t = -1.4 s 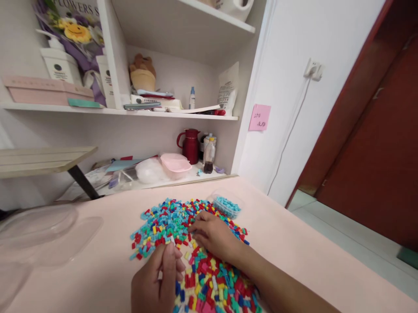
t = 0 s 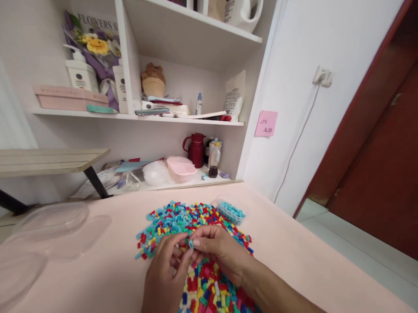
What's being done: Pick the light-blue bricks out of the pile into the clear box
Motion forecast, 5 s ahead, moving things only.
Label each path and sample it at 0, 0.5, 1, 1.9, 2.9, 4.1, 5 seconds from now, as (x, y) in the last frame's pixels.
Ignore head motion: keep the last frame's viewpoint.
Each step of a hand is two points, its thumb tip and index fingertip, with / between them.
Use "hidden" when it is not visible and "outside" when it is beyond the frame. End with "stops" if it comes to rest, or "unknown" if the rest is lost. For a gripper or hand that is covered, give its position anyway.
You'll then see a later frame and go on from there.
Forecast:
light-blue brick: hidden hidden hidden hidden hidden (198, 234) (201, 254)
left hand: (189, 250)/(187, 238) (188, 249)/(189, 242) (189, 251)/(189, 247) (184, 248)/(185, 246) (174, 244)/(175, 241) (187, 248)/(186, 243) (195, 257)/(199, 246)
right hand: (193, 242)/(192, 245) (191, 242)/(189, 248) (220, 288)/(206, 286) (230, 205)/(226, 205) (202, 240)/(191, 242) (200, 238)/(197, 233) (194, 246)/(190, 236)

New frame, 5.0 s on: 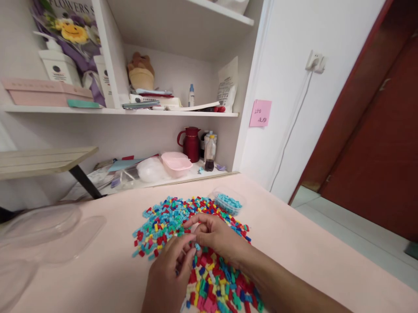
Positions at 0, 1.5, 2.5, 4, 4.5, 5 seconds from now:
left hand: (192, 251)/(195, 239) (235, 309)/(247, 284) (233, 304)/(242, 291) (161, 249)/(173, 239) (160, 245)/(172, 237) (162, 247)/(173, 242)
right hand: (190, 241)/(186, 231) (219, 198)/(213, 196) (216, 200)/(210, 199) (234, 192)/(229, 185) (190, 240)/(181, 237) (195, 243)/(187, 242)

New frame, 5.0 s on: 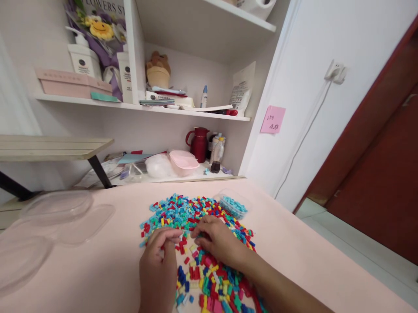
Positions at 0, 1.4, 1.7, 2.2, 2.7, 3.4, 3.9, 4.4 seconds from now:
light-blue brick: hidden (197, 234) (195, 235) (196, 237) (191, 234) (190, 235) (238, 189) hidden
left hand: (171, 240)/(181, 236) (185, 240)/(189, 232) (193, 243)/(195, 232) (194, 242)/(195, 235) (190, 239)/(188, 234) (189, 239)/(187, 234) (186, 236)/(185, 232) (169, 227)/(171, 224)
right hand: (200, 240)/(192, 238) (202, 235)/(198, 237) (198, 236)/(197, 236) (199, 240)/(197, 237) (197, 232)/(198, 235) (196, 236)/(188, 236) (239, 191)/(237, 189) (209, 219)/(199, 213)

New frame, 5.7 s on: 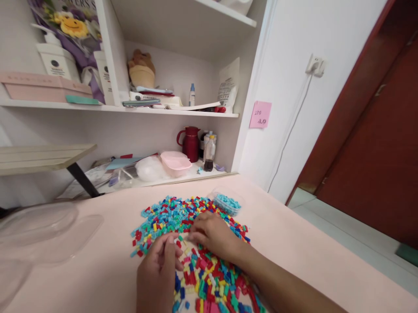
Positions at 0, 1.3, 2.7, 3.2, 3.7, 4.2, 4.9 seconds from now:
light-blue brick: hidden (185, 239) (186, 236) (186, 237) (186, 238) (209, 190) hidden
left hand: (175, 237)/(178, 238) (186, 245)/(184, 238) (184, 243)/(183, 240) (183, 243)/(183, 240) (185, 244)/(183, 243) (178, 240)/(177, 237) unknown
right hand: (190, 236)/(191, 239) (190, 237)/(188, 242) (190, 239)/(184, 238) (190, 241)/(184, 240) (192, 244)/(185, 243) (210, 190)/(210, 192) (238, 188)/(233, 189)

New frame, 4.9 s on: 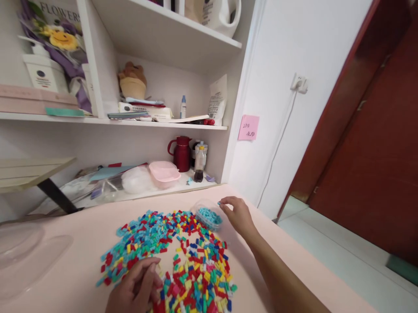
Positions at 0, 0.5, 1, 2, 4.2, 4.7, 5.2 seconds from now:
right hand: (223, 204)/(219, 205) (214, 207)/(207, 206) (183, 249)/(179, 227) (188, 235)/(179, 236) (189, 232)/(181, 230) (191, 234)/(183, 233) (191, 240)/(182, 238)

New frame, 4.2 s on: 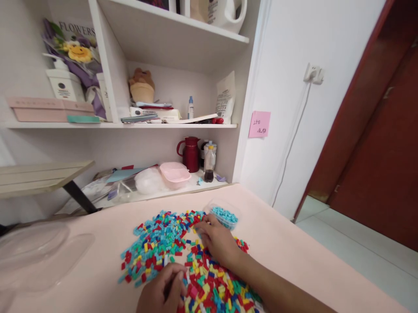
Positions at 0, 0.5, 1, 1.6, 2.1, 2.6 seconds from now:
right hand: (203, 232)/(195, 230) (205, 234)/(197, 233) (206, 240)/(197, 238) (205, 240)/(199, 242) (206, 241)/(202, 243) (187, 265)/(185, 266)

